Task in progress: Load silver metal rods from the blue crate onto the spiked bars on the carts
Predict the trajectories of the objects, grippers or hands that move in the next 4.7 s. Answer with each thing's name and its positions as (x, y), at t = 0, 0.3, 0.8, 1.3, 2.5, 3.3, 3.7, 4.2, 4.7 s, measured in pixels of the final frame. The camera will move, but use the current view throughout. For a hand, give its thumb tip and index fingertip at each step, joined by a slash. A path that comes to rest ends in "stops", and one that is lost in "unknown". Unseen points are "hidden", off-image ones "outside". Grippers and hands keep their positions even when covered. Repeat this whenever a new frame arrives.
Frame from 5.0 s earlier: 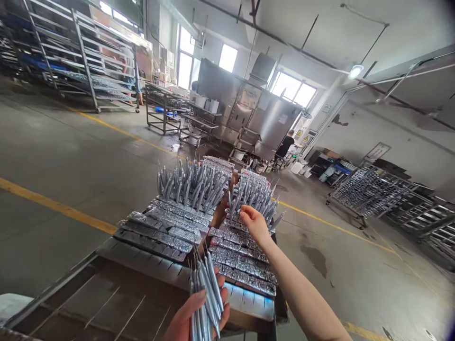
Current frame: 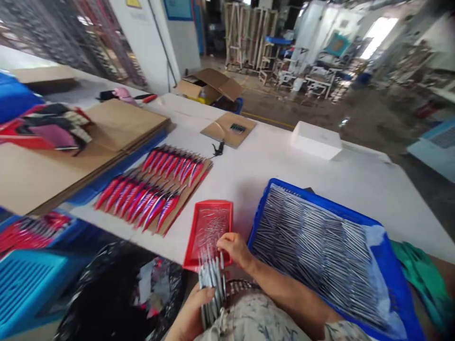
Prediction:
large bundle of silver rods: (212, 284) (205, 279) (208, 283) (202, 273) (198, 261) (202, 261) stops
left hand: (214, 292)/(222, 275) (209, 278)/(215, 269) (213, 286)/(218, 276) (206, 267)/(213, 258) (204, 258)/(207, 254) (209, 262)/(212, 256) (209, 265)/(213, 259) (209, 268)/(214, 262) (209, 264)/(213, 259)
right hand: (219, 241)/(218, 246) (217, 225)/(217, 228) (211, 234)/(215, 244) (214, 227)/(214, 235) unknown

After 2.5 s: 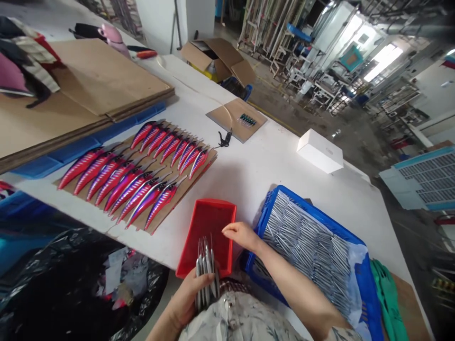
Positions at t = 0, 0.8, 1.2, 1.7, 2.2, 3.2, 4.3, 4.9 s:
large bundle of silver rods: (206, 277) (209, 275) (211, 280) (212, 282) (211, 278) (208, 281) (209, 283) (207, 286)
left hand: (214, 274)/(216, 268) (219, 278)/(220, 269) (220, 283)/(222, 274) (221, 288)/(225, 278) (221, 282)/(224, 275) (219, 290)/(222, 281) (218, 285)/(223, 277) (216, 290)/(219, 282)

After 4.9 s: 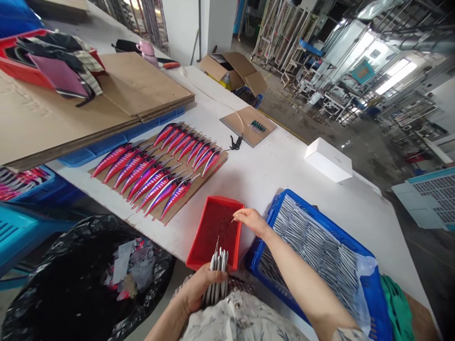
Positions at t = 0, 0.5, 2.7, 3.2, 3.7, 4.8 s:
large bundle of silver rods: (217, 275) (220, 275) (211, 269) (202, 261) (198, 261) (283, 267)
left hand: (225, 279)/(228, 272) (227, 278)/(230, 272) (220, 266)/(222, 261) (211, 253)/(212, 251) (209, 253)/(209, 249) (289, 259)/(290, 259)
right hand: (233, 221)/(232, 221) (218, 248)/(219, 250) unknown

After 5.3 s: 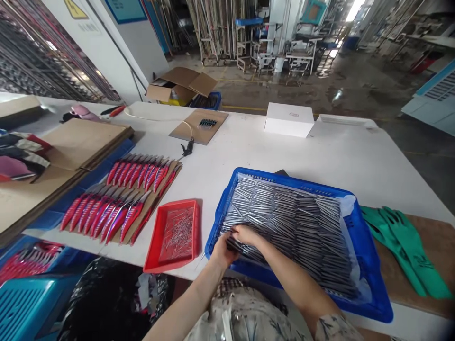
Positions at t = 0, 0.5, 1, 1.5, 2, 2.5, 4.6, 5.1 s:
single silver rod: hidden (206, 250) (206, 250) (177, 314) (249, 229) (243, 220) hidden hidden
left hand: (234, 233)/(236, 235) (187, 277)/(188, 279) (192, 273)/(191, 276) unknown
right hand: (234, 234)/(230, 232) (239, 233)/(234, 229) (207, 250)/(200, 249) (174, 301)/(176, 300) (244, 227)/(242, 226) (233, 219)/(234, 217) unknown

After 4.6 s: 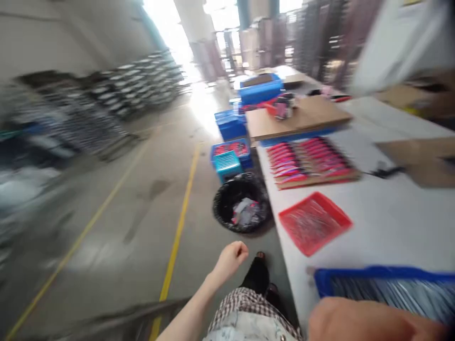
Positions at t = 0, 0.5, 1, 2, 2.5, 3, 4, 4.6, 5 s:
left hand: (245, 254)/(246, 255) outside unknown

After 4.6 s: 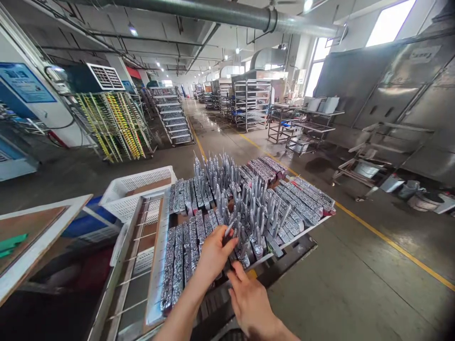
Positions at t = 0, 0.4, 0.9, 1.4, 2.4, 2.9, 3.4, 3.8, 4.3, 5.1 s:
small bunch of silver rods: (227, 235) (208, 219) (223, 222) (215, 218) (207, 219) (194, 210) (220, 210) (211, 210) (196, 203) (207, 204)
left hand: (235, 239)/(232, 239) (220, 222)/(216, 222) (232, 224)/(228, 221) (228, 221)/(222, 221) (223, 222)/(214, 224) (204, 209)/(204, 208) (225, 219)/(226, 217) (222, 215)/(220, 213) (206, 204)/(206, 205) (218, 207)/(214, 208)

